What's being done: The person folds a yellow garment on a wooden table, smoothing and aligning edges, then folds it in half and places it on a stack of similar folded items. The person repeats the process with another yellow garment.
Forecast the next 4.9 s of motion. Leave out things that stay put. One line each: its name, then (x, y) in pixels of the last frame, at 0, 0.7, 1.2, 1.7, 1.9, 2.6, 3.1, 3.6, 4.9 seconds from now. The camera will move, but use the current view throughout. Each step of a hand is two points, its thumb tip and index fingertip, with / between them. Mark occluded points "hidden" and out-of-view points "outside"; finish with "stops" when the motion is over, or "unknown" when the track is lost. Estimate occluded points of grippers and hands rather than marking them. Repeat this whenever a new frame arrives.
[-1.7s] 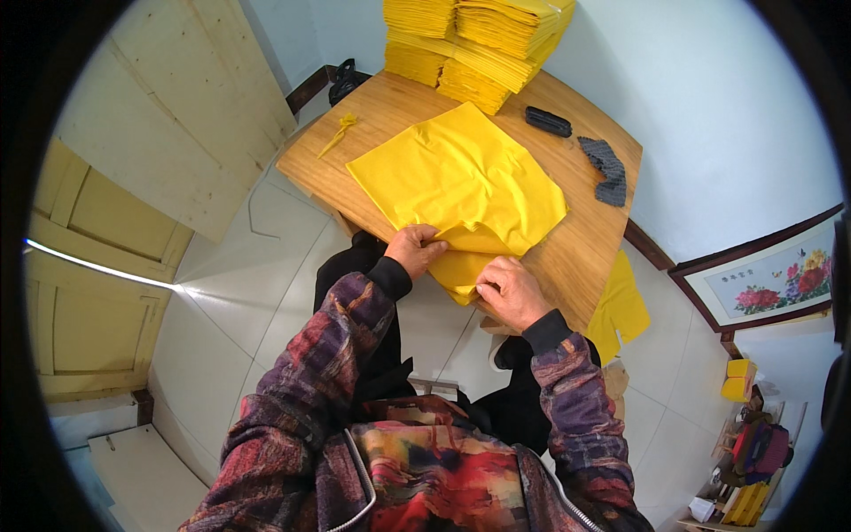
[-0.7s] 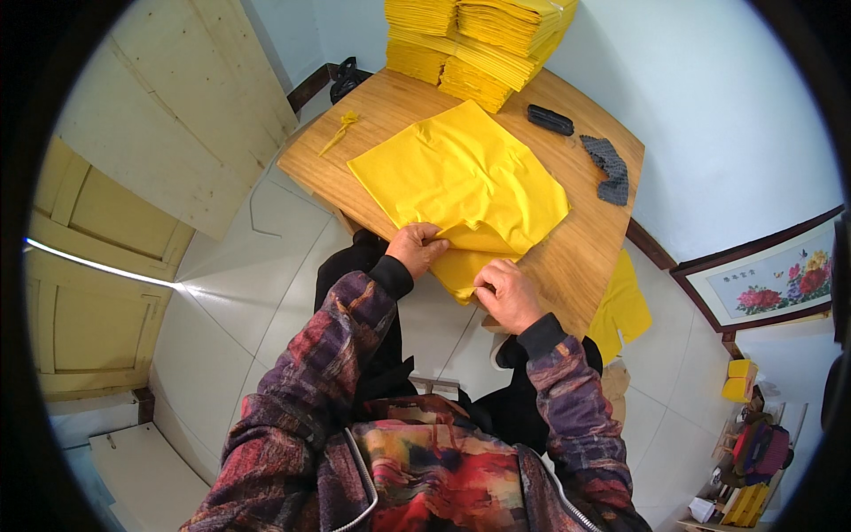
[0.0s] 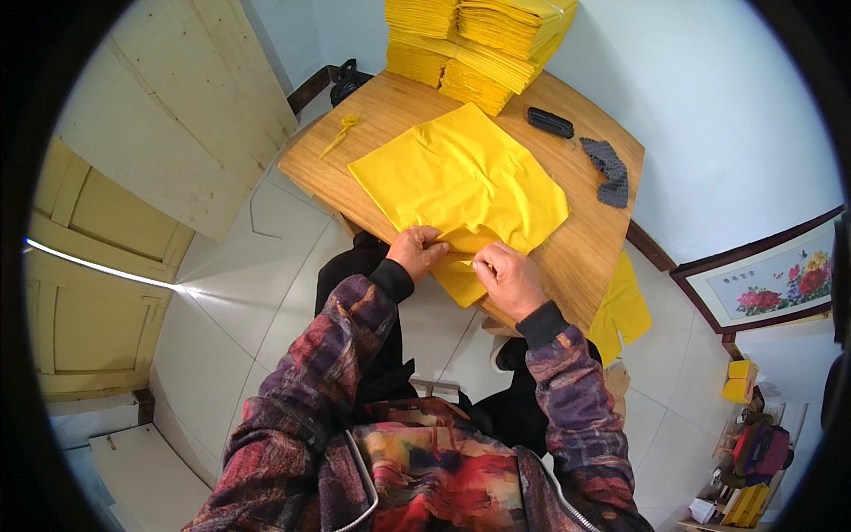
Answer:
left hand: (448, 247)/(447, 247) (447, 251)/(446, 244) (444, 246)/(447, 241) (445, 248)/(448, 243) (444, 247)/(447, 242) (446, 246)/(447, 243) (446, 246)/(448, 243) (447, 246)/(445, 246) (434, 258)/(436, 248)
right hand: (477, 264)/(483, 264) (490, 239)/(494, 234) (474, 294)/(472, 286) (475, 292)/(480, 288) (476, 288)/(479, 286) (478, 288)/(479, 285) (478, 288)/(481, 285) (480, 265)/(486, 264) (604, 204)/(617, 195)

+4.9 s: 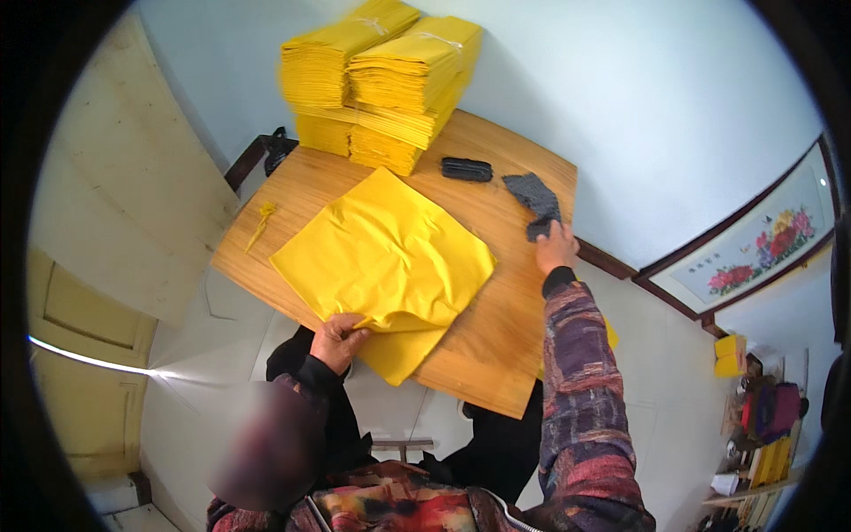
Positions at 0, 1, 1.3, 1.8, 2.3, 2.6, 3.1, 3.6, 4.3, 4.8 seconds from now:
left hand: (367, 336)/(368, 326) (374, 322)/(375, 317) (379, 320)/(380, 313) (377, 321)/(378, 314) (379, 329)/(377, 321) (381, 336)/(378, 323) (375, 323)/(376, 320) (376, 324)/(375, 321) (372, 345)/(382, 325) (376, 324)/(376, 322)
right hand: (540, 239)/(553, 226) (445, 363)/(441, 350) (417, 369)/(412, 358) (419, 363)/(420, 358) (414, 342)/(422, 338) (410, 324)/(417, 321) (422, 369)/(417, 351) (423, 357)/(424, 351) (419, 348)/(426, 343) (421, 362)/(424, 336)

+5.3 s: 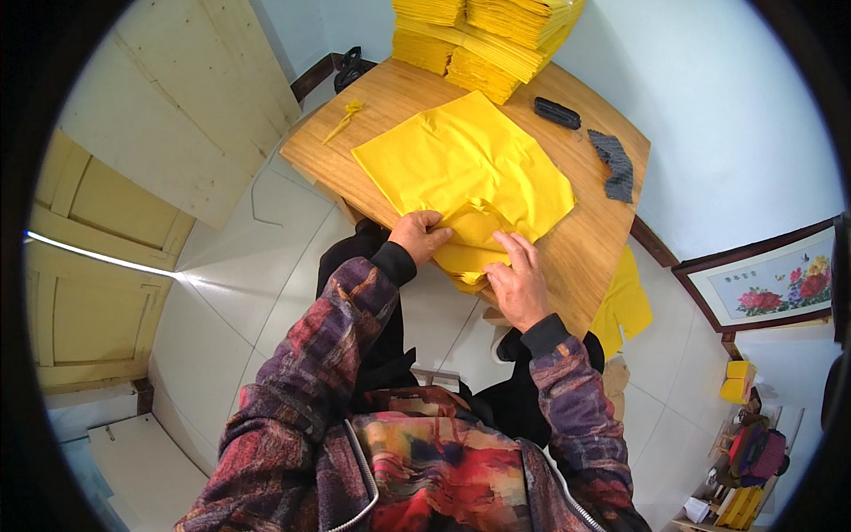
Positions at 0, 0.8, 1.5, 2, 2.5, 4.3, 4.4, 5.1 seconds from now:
left hand: (447, 234)/(441, 236) (445, 249)/(448, 234) (449, 232)/(445, 231) (448, 233)/(442, 233) (439, 251)/(448, 240) (438, 250)/(448, 231) (441, 248)/(447, 231) (449, 230)/(438, 235)

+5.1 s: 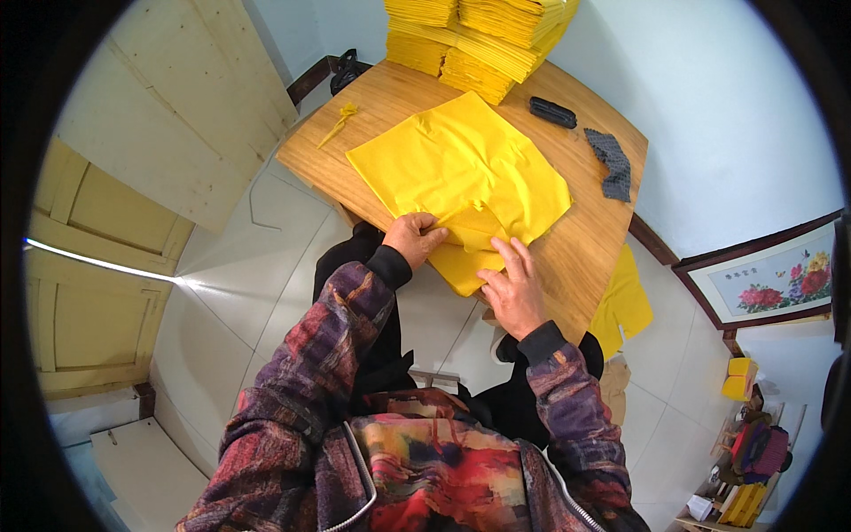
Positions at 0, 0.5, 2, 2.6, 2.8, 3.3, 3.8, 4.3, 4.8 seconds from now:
left hand: (445, 233)/(434, 237) (445, 236)/(437, 236) (445, 234)/(438, 235) (439, 250)/(442, 238) (439, 255)/(447, 239) (445, 235)/(437, 238) (445, 232)/(436, 237) (443, 235)/(433, 238) (442, 238)/(438, 238)
right hand: (489, 289)/(485, 277) (488, 277)/(492, 274) (489, 282)/(487, 277) (485, 274)/(495, 271) (486, 272)/(497, 269) (494, 285)/(502, 257) (489, 286)/(484, 275) (487, 273)/(494, 270) (489, 266)/(496, 266)

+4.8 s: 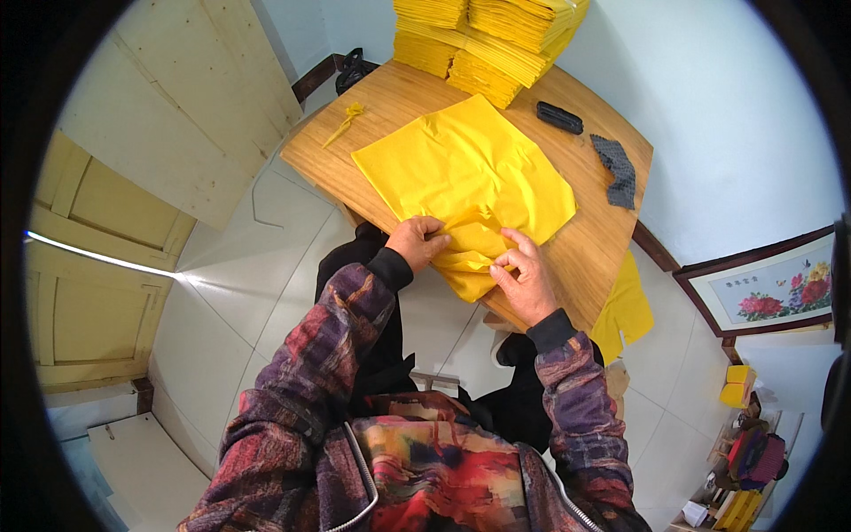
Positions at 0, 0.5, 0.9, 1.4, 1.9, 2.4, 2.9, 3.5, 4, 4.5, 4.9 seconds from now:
right hand: (493, 271)/(500, 271) (494, 268)/(501, 268) (493, 274)/(501, 266) (496, 296)/(504, 273) (489, 284)/(489, 282) (491, 284)/(495, 280) (580, 227)/(590, 220) (616, 204)/(621, 206) (529, 286)/(531, 281) (489, 289)/(488, 281) (489, 283)/(495, 279)

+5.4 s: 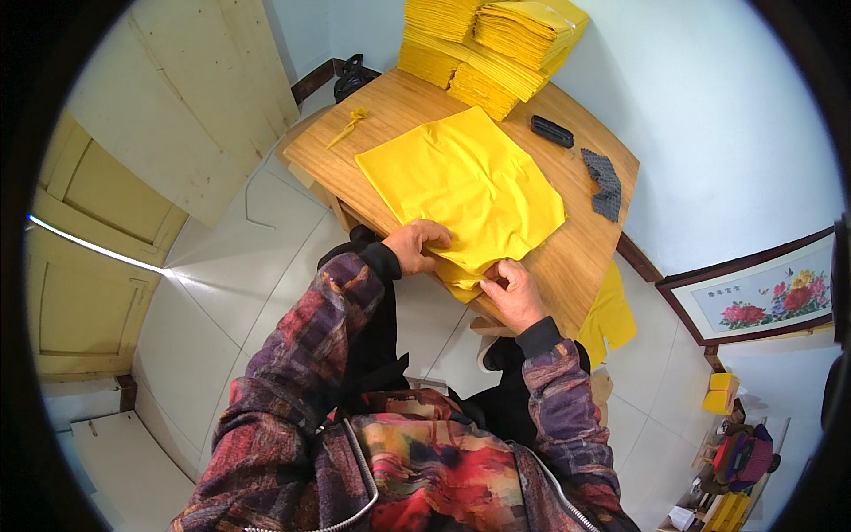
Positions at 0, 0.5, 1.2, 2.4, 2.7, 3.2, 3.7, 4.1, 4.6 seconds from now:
left hand: (437, 262)/(446, 246) (441, 247)/(443, 240) (440, 251)/(442, 241) (443, 242)/(440, 240) (442, 243)/(440, 241) (443, 247)/(438, 244) (443, 261)/(442, 245) (434, 266)/(444, 249) (434, 246)/(441, 237)
right hand: (485, 283)/(492, 280) (489, 296)/(495, 282) (487, 286)/(491, 282) (487, 292)/(485, 284) (486, 286)/(488, 281) (486, 280)/(492, 279) (493, 260)/(495, 262) (495, 305)/(497, 296) (471, 309)/(487, 277)

